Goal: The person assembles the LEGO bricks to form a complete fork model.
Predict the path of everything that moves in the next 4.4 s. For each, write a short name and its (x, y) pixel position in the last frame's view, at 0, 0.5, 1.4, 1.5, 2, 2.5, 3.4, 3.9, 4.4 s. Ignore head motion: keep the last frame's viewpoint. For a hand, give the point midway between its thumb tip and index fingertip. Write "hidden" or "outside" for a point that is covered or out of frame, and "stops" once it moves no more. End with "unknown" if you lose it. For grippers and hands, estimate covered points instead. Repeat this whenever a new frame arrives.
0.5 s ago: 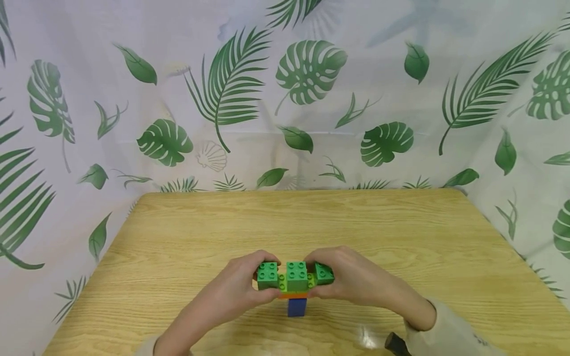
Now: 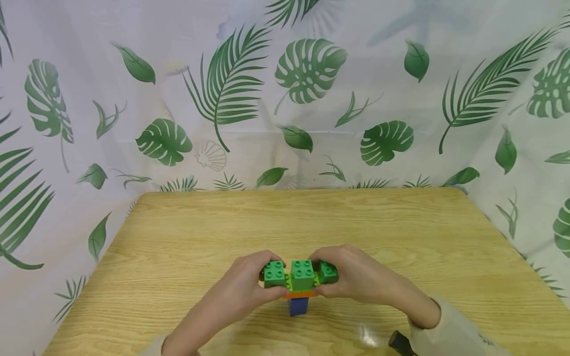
left hand: (296, 273) (294, 277) (295, 280) (295, 281) (296, 279) (295, 277) (296, 272) (290, 260) (287, 262)

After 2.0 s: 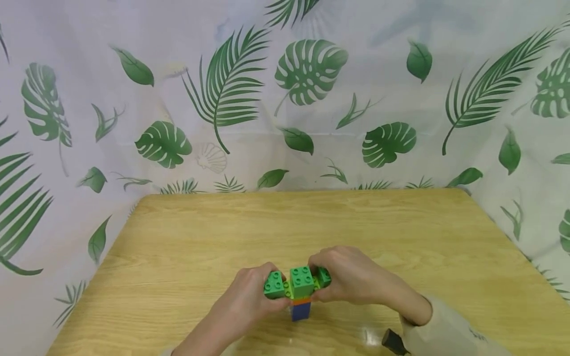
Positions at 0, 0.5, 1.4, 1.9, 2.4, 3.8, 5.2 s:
green and orange LEGO fork head: (302, 285) (300, 283) (301, 281) (300, 282) (301, 282) (301, 282) (297, 251)
blue LEGO brick stack: (301, 311) (299, 309) (300, 308) (299, 309) (300, 309) (299, 309) (297, 289)
left hand: (296, 285) (295, 282) (296, 277) (290, 265) (286, 267) (286, 266) (282, 230)
right hand: (319, 280) (318, 283) (316, 280) (315, 280) (317, 273) (338, 267) (332, 232)

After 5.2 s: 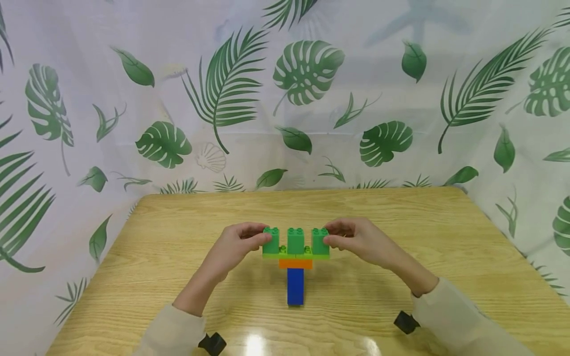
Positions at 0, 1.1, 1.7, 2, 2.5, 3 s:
green and orange LEGO fork head: (296, 248) (293, 228) (293, 229) (293, 232) stops
blue LEGO brick stack: (296, 286) (295, 264) stops
left hand: (280, 228) (281, 214) (280, 216) stops
right hand: (330, 230) (322, 214) stops

